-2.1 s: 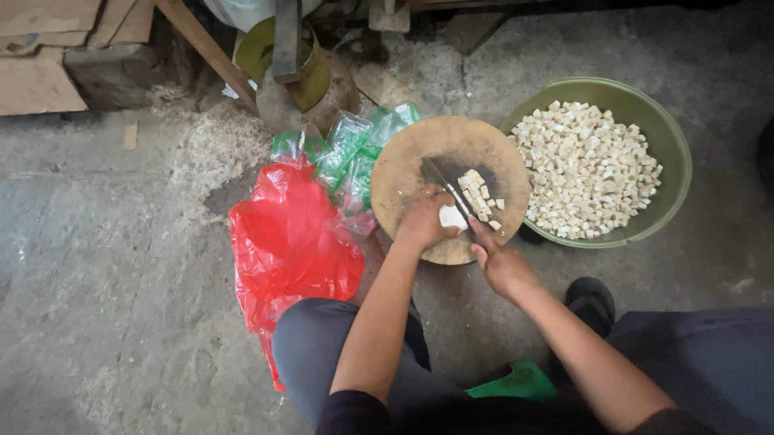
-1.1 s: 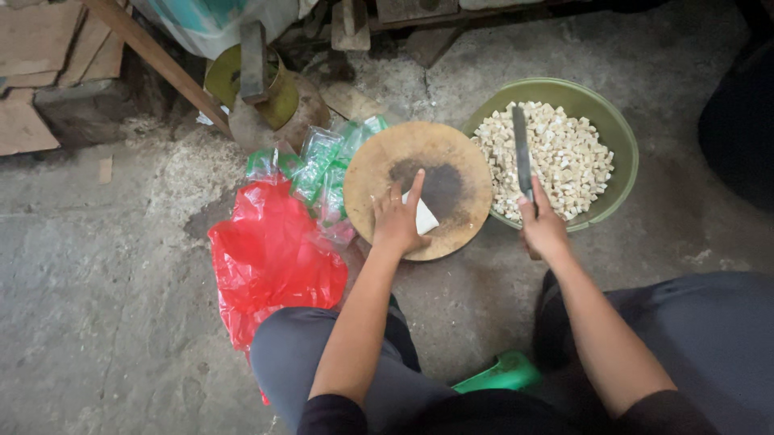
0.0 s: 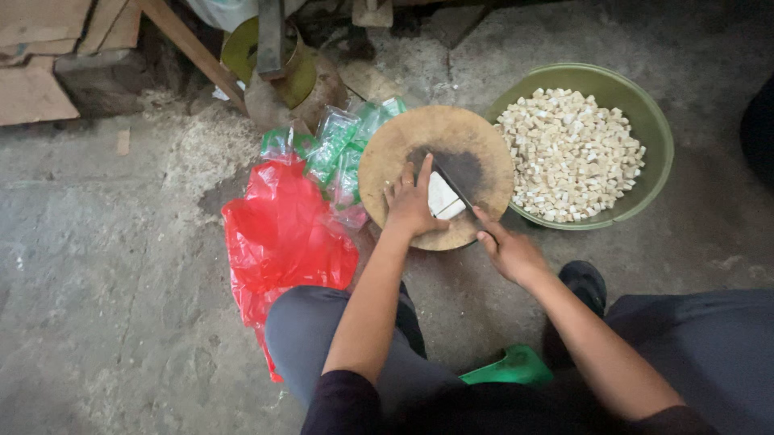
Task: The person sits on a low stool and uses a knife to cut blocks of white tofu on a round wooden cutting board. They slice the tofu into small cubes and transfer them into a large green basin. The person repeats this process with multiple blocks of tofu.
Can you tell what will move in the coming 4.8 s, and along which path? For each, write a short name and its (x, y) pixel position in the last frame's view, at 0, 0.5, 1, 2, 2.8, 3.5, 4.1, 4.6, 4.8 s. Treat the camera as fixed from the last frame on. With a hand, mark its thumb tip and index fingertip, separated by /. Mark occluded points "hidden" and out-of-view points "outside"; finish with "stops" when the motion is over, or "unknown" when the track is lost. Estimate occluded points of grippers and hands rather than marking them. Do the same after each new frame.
large kitchen knife: (460, 196) (451, 191) (457, 187) (450, 183) (450, 192) (450, 186) (447, 195) (451, 188) (451, 197)
left hand: (445, 227)/(426, 158) (446, 219)/(438, 193) (443, 213)/(439, 194) (446, 216)/(441, 194) (445, 215)/(441, 190) (447, 217)/(438, 193) (446, 218)/(437, 194) (445, 217)/(434, 196) (442, 218)/(432, 198)

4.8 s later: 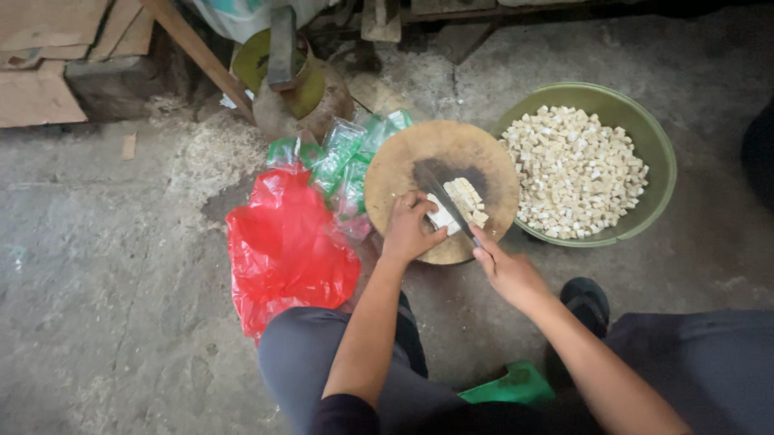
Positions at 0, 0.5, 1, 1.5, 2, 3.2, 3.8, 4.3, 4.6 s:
large kitchen knife: (453, 210) (444, 210) (448, 208) (443, 212) (440, 206) outside outside outside outside
left hand: (444, 231)/(435, 211) (444, 231)/(435, 211) (444, 231)/(433, 212) (444, 229)/(434, 210) (442, 229)/(432, 209) (561, 179)/(535, 125) (598, 156)/(549, 150) (350, 147)/(341, 132) (186, 298)/(199, 291)
right hand: (478, 253)/(474, 225) (468, 256)/(464, 227) (475, 248)/(472, 222) (471, 260)/(468, 231) (460, 235)/(456, 208) outside outside outside outside

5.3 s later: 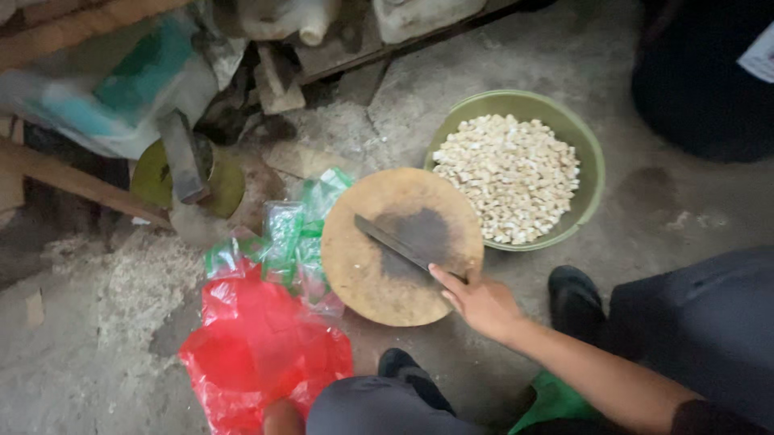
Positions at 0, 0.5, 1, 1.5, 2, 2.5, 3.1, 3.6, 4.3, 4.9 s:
large kitchen knife: (414, 256) (407, 252) (399, 247) (403, 242) (425, 242) (478, 139) (516, 148) (510, 160) (508, 170) (475, 172)
rectangular white tofu block: hidden hidden hidden hidden hidden (359, 274) (461, 259) (475, 280) (478, 281) (474, 273)
clear and green plastic wrapper: hidden hidden hidden hidden hidden (359, 274) (461, 259) (475, 280) (478, 281) (474, 273)
left hand: (286, 370)/(293, 373) (292, 339)/(296, 341) (300, 333)/(302, 336) (296, 350)/(295, 352) (297, 405)/(292, 405) (355, 289)/(346, 271) (445, 238)/(441, 219) (466, 265)/(451, 230) (473, 261)/(455, 234) (464, 247)/(451, 228)
right hand: (446, 296)/(433, 267) (445, 300)/(430, 271) (438, 294)/(419, 264) (441, 287)/(422, 254) (458, 277)/(445, 235) (538, 207)/(523, 163) (532, 193)/(535, 204) (517, 247)/(543, 219) (510, 242)/(530, 217) (502, 252)/(519, 237)

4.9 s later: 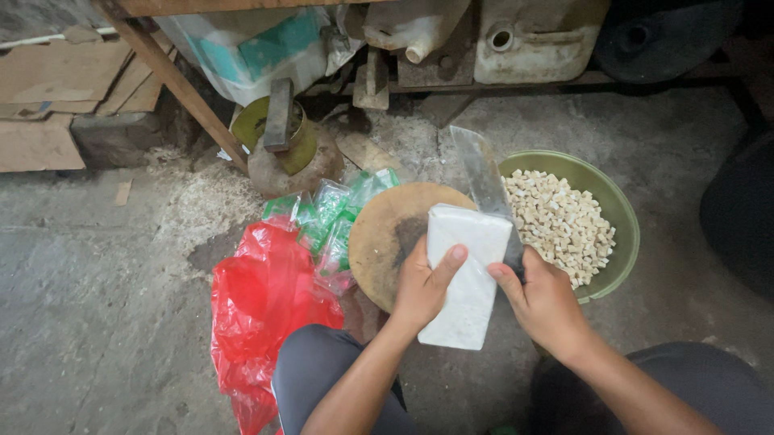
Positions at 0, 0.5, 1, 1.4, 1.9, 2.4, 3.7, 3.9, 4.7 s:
large kitchen knife: (493, 199) (482, 283) (469, 292) (463, 286) (492, 255) (481, 268) (437, 314) (436, 317) (423, 341)
rectangular white tofu block: (463, 277) (443, 270) (449, 277) (455, 280) (478, 225) (473, 215) (427, 243) (426, 243) (397, 232)
clear and green plastic wrapper: (463, 277) (442, 267) (449, 276) (455, 279) (478, 222) (473, 212) (427, 243) (426, 243) (397, 233)
left hand: (460, 248)/(458, 235) (439, 240)/(441, 227) (458, 255)/(457, 248) (461, 258)/(455, 250) (461, 249)/(458, 233) (458, 239)/(456, 224) (409, 210)/(453, 217) (407, 212)/(449, 217) (371, 211)/(414, 207)
right hand: (492, 268)/(513, 265) (473, 306)/(499, 302) (474, 308)/(492, 299) (470, 291)/(478, 301) (480, 250)/(483, 266) (469, 268)/(472, 284) (456, 296)/(457, 326) (456, 299)/(458, 330) (456, 328)/(454, 363)

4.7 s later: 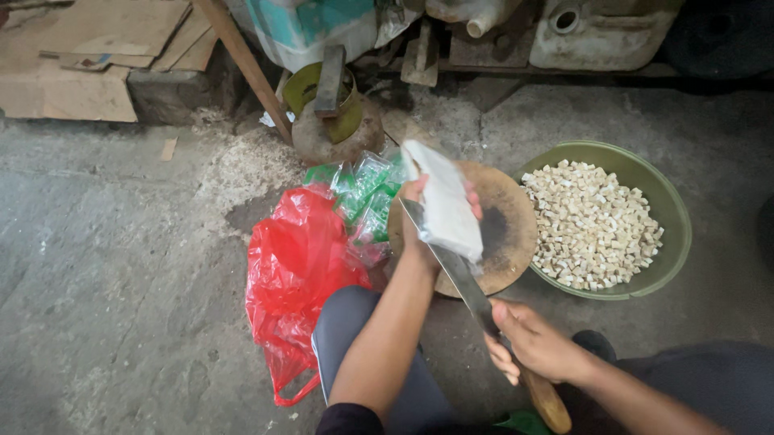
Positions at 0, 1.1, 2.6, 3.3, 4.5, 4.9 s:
large kitchen knife: (476, 304) (496, 231) (530, 248) (530, 248) (505, 222) (524, 260)
rectangular white tofu block: (444, 203) (428, 193) (485, 226) (454, 240) (450, 236) (454, 241)
clear and green plastic wrapper: (444, 203) (429, 186) (582, 177) (537, 232) (371, 207) (371, 207)
left hand: (421, 179)/(464, 179) (426, 201)/(424, 178) (490, 215)/(479, 197) (518, 260)/(490, 187) (455, 239)/(429, 221) (455, 250)/(435, 243)
right hand: (498, 302)/(490, 337) (501, 227)/(506, 217) (664, 157)/(669, 159) (574, 191)/(568, 193) (536, 266)/(519, 235) (532, 299)/(545, 271)

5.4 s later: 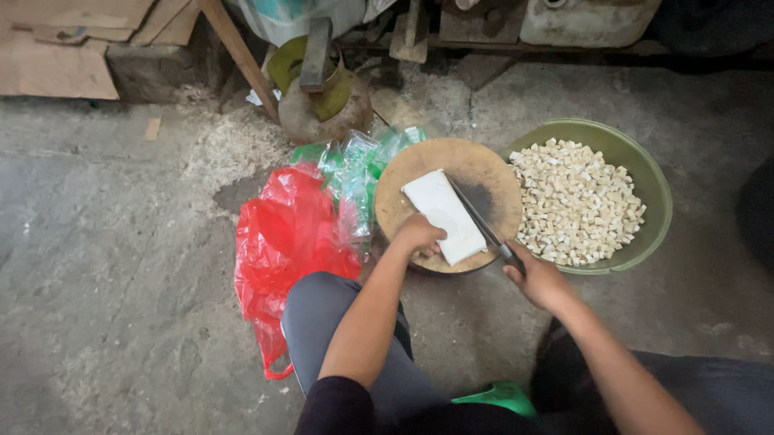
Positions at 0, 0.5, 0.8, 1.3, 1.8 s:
large kitchen knife: (486, 230) (485, 220) (486, 221) (480, 202) (474, 207)
left hand: (443, 235)/(436, 236) (440, 234)/(412, 203) (450, 241)/(412, 205) (460, 242)/(432, 181) (472, 257)/(446, 185)
right hand: (502, 266)/(507, 238) (498, 260)/(506, 239) (497, 259)/(505, 240) (492, 252)/(503, 236) (486, 259)/(497, 241)

